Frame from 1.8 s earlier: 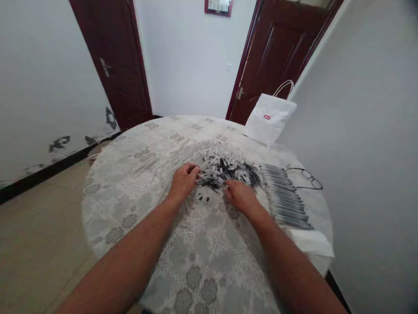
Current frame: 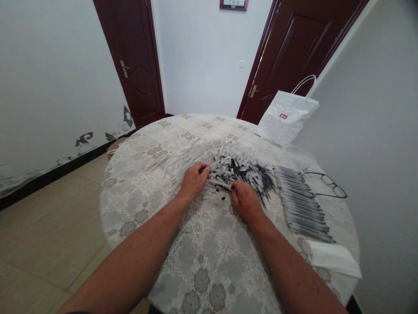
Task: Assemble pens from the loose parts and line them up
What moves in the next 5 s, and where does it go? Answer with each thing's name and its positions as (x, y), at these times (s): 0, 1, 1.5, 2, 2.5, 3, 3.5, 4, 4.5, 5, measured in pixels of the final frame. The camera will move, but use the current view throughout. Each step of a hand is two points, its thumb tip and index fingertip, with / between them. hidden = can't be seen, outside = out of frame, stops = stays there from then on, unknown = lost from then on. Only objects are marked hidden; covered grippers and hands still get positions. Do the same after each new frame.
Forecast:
translucent pen barrel: hidden (208, 170) (209, 171) (208, 169) (205, 169) (207, 169) (215, 170) (223, 179) (222, 179) (209, 168)
left hand: (210, 169)/(212, 170) (216, 170)/(214, 175) (215, 169)/(214, 173) (214, 168)/(212, 172) (212, 168)/(211, 172) (214, 169)/(213, 174) (220, 171)/(221, 173) (226, 180)/(226, 183) (225, 179)/(224, 181) (211, 166)/(209, 169)
right hand: (235, 190)/(231, 190) (225, 198)/(227, 197) (228, 198)/(227, 199) (236, 187)/(233, 183) (233, 187)/(233, 188) (231, 186)/(228, 185) (245, 182)/(241, 187) (236, 187)/(233, 192) (245, 178)/(243, 178) (255, 175)/(255, 177)

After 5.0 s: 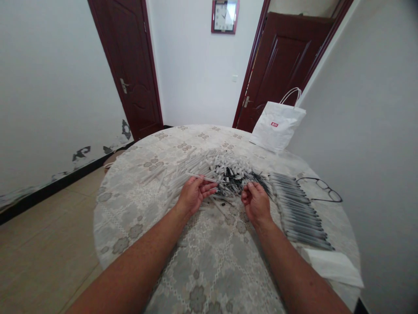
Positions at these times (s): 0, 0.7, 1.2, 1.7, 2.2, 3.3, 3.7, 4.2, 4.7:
translucent pen barrel: (204, 179) (207, 180) (211, 184) stops
small black pen tip: hidden hidden hidden (224, 202) (227, 201) (227, 190) stops
left hand: (205, 176)/(204, 179) (208, 176)/(207, 180) (216, 184)/(215, 186) (212, 181)/(212, 185) (213, 183)/(212, 186) (215, 183)/(213, 184) (217, 184)/(214, 185) (218, 185)/(218, 189) (217, 184)/(215, 186)
right hand: (249, 183)/(250, 186) (241, 187)/(240, 185) (230, 194)/(229, 196) (224, 206)/(222, 207) (229, 204)/(229, 204) (230, 191)/(229, 192) (228, 193)/(228, 192) (231, 194)/(228, 188) (230, 192)/(228, 195)

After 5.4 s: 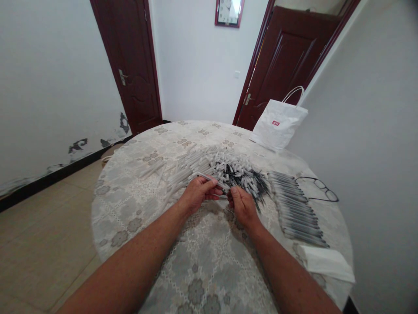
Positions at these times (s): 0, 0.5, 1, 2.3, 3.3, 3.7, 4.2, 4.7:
translucent pen barrel: (214, 181) (213, 181) (214, 181) (214, 181) (216, 181) (221, 178) (230, 182) (228, 183)
left hand: (218, 181)/(218, 185) (219, 182)/(218, 184) (219, 182)/(218, 185) (220, 182)/(219, 185) (219, 180)/(218, 182) (213, 179)/(212, 182) (200, 205)/(202, 205) (210, 183)/(212, 182)
right hand: (233, 189)/(228, 199) (234, 190)/(230, 200) (234, 190)/(230, 198) (233, 190)/(231, 194) (234, 189)/(232, 197) (237, 189)/(234, 185) (249, 184)/(245, 182) (250, 185)/(247, 183)

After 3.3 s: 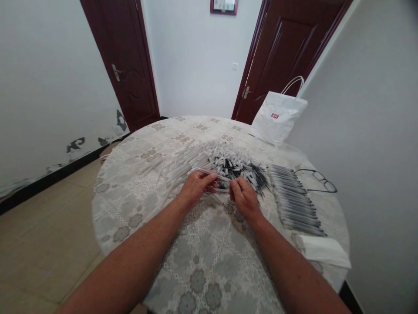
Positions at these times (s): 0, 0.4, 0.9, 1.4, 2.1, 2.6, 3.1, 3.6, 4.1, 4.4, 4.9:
translucent pen barrel: (215, 175) (220, 173) (229, 176) (227, 177) (227, 175) (219, 173) (211, 177) (211, 178) (223, 180) (269, 194) (300, 221)
left hand: (217, 175)/(217, 177) (212, 174)/(211, 177) (200, 200)/(202, 199) (209, 178)/(210, 177) (209, 174)/(211, 173) (205, 167)/(207, 166) (202, 164)/(201, 165) (203, 165)/(203, 167) (219, 175)/(219, 175) (217, 173)/(216, 176) (216, 175)/(215, 178)
right hand: (233, 183)/(231, 190) (236, 182)/(233, 179) (247, 178)/(244, 176) (249, 178)/(245, 177) (248, 178)/(245, 176) (233, 184)/(232, 180) (221, 194)/(217, 185) (221, 191)/(218, 190) (228, 187)/(225, 187) (275, 200)/(272, 198) (307, 222)/(303, 221)

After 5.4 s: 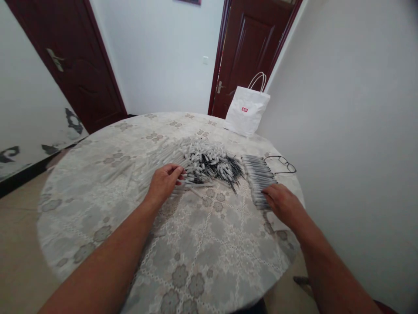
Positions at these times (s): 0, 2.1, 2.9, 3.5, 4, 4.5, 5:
translucent pen barrel: hidden (175, 168) (190, 175) (184, 171) (168, 165) (165, 164) (173, 165)
thin black pen refill: hidden hidden (210, 164) (195, 176) (198, 168) (194, 171) (191, 172)
left hand: (184, 168)/(185, 172) (172, 162)/(170, 163) (193, 174)/(196, 174) (183, 167)/(188, 167) (157, 156)/(159, 161) (156, 157)/(157, 161) (169, 159)/(167, 163)
right hand: (266, 195)/(262, 195) (189, 212)/(182, 207) (218, 164)/(216, 162) (195, 181)/(192, 182) (209, 174)/(208, 175) (208, 177)/(206, 178) (203, 176)/(201, 177)

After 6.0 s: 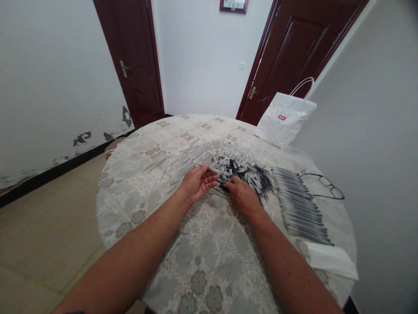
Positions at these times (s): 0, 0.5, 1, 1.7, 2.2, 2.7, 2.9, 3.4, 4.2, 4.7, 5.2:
translucent pen barrel: (207, 169) (211, 171) (212, 171) stops
left hand: (209, 165)/(210, 169) (214, 167)/(213, 170) (214, 167)/(213, 170) (217, 170)/(214, 170) (219, 172)/(215, 171) (219, 172)/(216, 173) (219, 171)/(215, 173) (218, 171)/(215, 173) (219, 172)/(216, 174) stops
right hand: (228, 190)/(223, 188) (230, 182)/(227, 179) (228, 181)/(227, 179) (229, 182)/(228, 180) (234, 178)/(229, 189) (232, 181)/(229, 188) (233, 181)/(229, 184) (233, 182)/(229, 185) (231, 184)/(229, 185) (232, 183)/(230, 185) (233, 182)/(229, 189)

